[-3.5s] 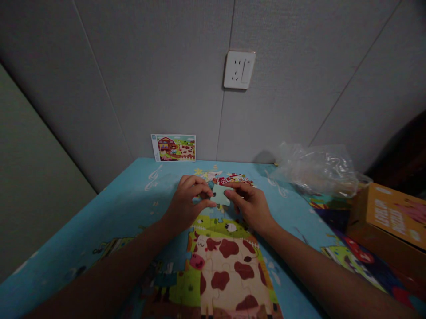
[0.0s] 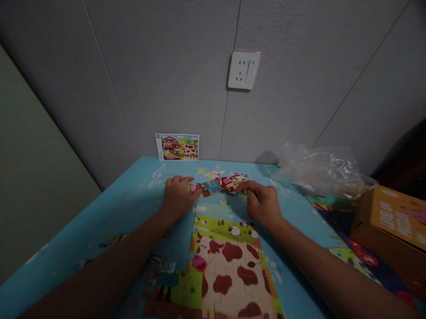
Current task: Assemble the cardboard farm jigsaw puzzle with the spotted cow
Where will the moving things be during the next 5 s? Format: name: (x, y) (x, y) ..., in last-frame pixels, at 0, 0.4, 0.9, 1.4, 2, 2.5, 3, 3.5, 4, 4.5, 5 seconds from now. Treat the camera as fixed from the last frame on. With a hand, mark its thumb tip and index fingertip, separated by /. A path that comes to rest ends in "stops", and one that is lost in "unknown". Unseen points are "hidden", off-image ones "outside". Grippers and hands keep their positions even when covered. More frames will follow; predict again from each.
pink pig puzzle piece: (194, 188) (198, 188) (197, 187) (196, 172) (184, 171) (186, 176) (186, 179) stops
red and purple puzzle piece: hidden hidden hidden hidden hidden hidden hidden hidden (233, 186) (235, 185) (218, 186)
left hand: (198, 189)/(193, 180) (205, 194)/(201, 178) (205, 194)/(205, 184) (196, 178)/(195, 164) (184, 174)/(181, 166) (197, 186)/(200, 180) (208, 197)/(215, 174) (209, 204)/(221, 181) (211, 207)/(219, 182) (211, 206)/(220, 182) (214, 197)/(217, 182)
right hand: (248, 191)/(235, 192) (246, 193)/(233, 196) (244, 194)/(232, 196) (237, 187)/(231, 179) (237, 190)/(232, 182) (232, 191)/(231, 189) (235, 191)/(233, 191) (234, 192)/(232, 191) (231, 192)/(231, 188) (234, 191)/(235, 182) (227, 196)/(226, 179)

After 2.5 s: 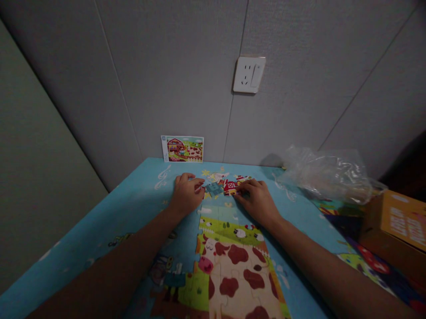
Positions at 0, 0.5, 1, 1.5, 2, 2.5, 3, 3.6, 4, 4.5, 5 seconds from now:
red and purple puzzle piece: hidden hidden hidden (238, 189) (240, 188) (224, 188) (215, 179) (209, 179) hidden hidden hidden
red barn puzzle piece: hidden hidden hidden hidden hidden hidden (235, 191) (240, 187) (225, 187) (206, 185) (205, 187)
left hand: (202, 188)/(205, 182) (214, 199)/(221, 176) (214, 206)/(226, 183) (216, 209)/(225, 184) (216, 208)/(225, 184) (220, 199)/(223, 185) (214, 189)/(211, 174) (209, 188)/(206, 174) (219, 194)/(221, 175) (207, 190)/(207, 181) (207, 194)/(205, 185)
right hand: (237, 194)/(236, 191) (240, 193)/(238, 194) (239, 195)/(237, 193) (236, 194)/(236, 190) (239, 194)/(240, 185) (233, 198)/(232, 181) (237, 197)/(238, 187) (239, 193)/(240, 185) (232, 198)/(234, 186) (246, 191)/(248, 181) (246, 190)/(245, 188)

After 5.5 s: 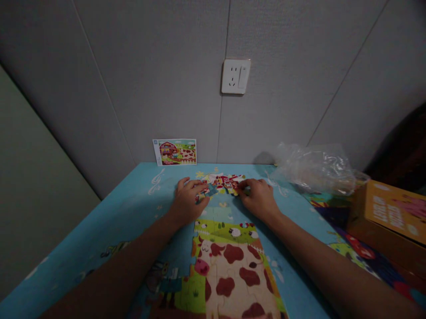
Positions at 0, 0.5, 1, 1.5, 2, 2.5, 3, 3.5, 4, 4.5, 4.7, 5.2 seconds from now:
brown and green puzzle piece: hidden (234, 190) (236, 184) (220, 187) (229, 192) (227, 193) (225, 185) (219, 189) (217, 190) (218, 191) (224, 205) (237, 210)
left hand: (208, 197)/(210, 188) (207, 199)/(211, 187) (209, 202)/(215, 184) (212, 197)/(216, 183) (205, 199)/(208, 188) (209, 198)/(209, 185) (215, 203)/(217, 186) (210, 194)/(213, 184) (203, 184)/(209, 182) (205, 191)/(212, 182) (214, 200)/(220, 195) (221, 212)/(229, 203)
right hand: (242, 191)/(239, 188) (240, 194)/(239, 192) (245, 180)/(244, 183) (230, 192)/(225, 189) (235, 197)/(236, 181) (229, 199)/(231, 187) (234, 187)/(235, 188) (227, 192)/(226, 196) (224, 197)/(227, 210) (224, 195)/(227, 205) (227, 194)/(229, 198) (233, 203)/(237, 207)

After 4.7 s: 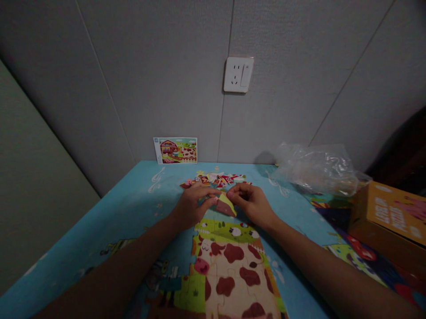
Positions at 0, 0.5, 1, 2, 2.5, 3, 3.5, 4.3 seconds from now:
brown and green puzzle piece: (225, 204) (238, 209) (212, 183) (205, 180) stops
sky puzzle piece with red roof edge: hidden hidden (241, 190) (239, 190) (225, 199) (226, 202) (239, 216) (239, 217)
left hand: (215, 199)/(221, 194) (221, 211)/(229, 203) (208, 186)/(213, 188) (205, 191)/(209, 188) (218, 205)/(224, 186) (218, 206)/(223, 199) (218, 210)/(223, 203) (218, 210)/(224, 205)
right hand: (228, 193)/(229, 198) (234, 202)/(237, 206) (248, 181)/(249, 176) (244, 191)/(247, 184) (229, 191)/(233, 193) (230, 195)/(229, 196) (242, 208)/(242, 208) (243, 209)/(242, 208)

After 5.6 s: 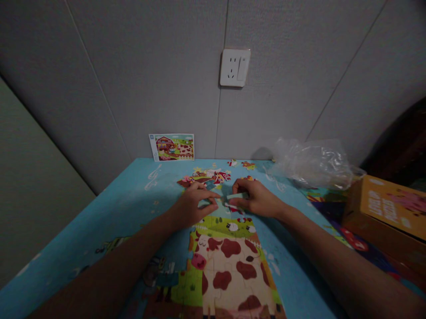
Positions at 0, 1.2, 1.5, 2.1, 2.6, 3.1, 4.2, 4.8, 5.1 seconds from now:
red and yellow striped puzzle piece: (248, 179) (232, 184) (231, 182) (235, 186) (235, 186) (234, 184) (242, 183) (243, 181) hidden
clear plastic bag: (312, 164) (312, 164) (312, 164) (312, 164) (308, 170) (314, 175) stops
left hand: (217, 206)/(222, 199) (200, 188)/(206, 186) (200, 190)/(207, 187) (201, 191)/(208, 189) (201, 191)/(209, 191) (203, 192)/(209, 193) (195, 185)/(199, 183) (193, 185)/(196, 182) (196, 187)/(193, 177)
right hand: (229, 202)/(235, 198) (240, 191)/(242, 184) (240, 188)/(243, 180) (250, 174)/(255, 170) (251, 174)/(250, 175) (229, 188)/(239, 183) (245, 176)/(245, 175) (246, 179)/(248, 170) (239, 178)/(238, 175)

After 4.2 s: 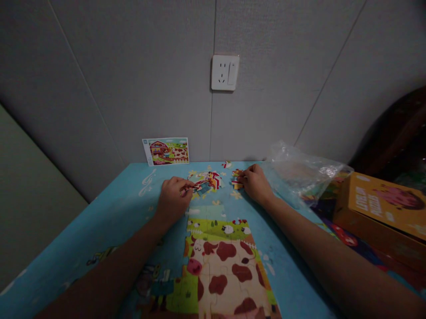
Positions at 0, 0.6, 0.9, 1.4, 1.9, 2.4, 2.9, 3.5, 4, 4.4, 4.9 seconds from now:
green and cream puzzle piece: hidden hidden hidden hidden hidden hidden (208, 186) (207, 182) (224, 183) (231, 183) (231, 187)
left hand: (189, 189)/(194, 187) (187, 189)/(191, 186) (191, 191)/(187, 181) (193, 194)/(193, 183) (195, 194)/(196, 184) (197, 197)/(196, 197) (200, 198)/(200, 199) (198, 190)/(197, 195) (199, 191)/(200, 194) (190, 189)/(188, 184) (193, 192)/(187, 184)
right hand: (239, 177)/(239, 176) (240, 180)/(242, 171) (233, 180)/(233, 177) (217, 194)/(217, 190) (228, 182)/(221, 180) (228, 187)/(225, 177) (219, 197)/(211, 181) (218, 187)/(215, 179) (230, 179)/(231, 185) (237, 179)/(239, 185) (238, 182)/(240, 180)

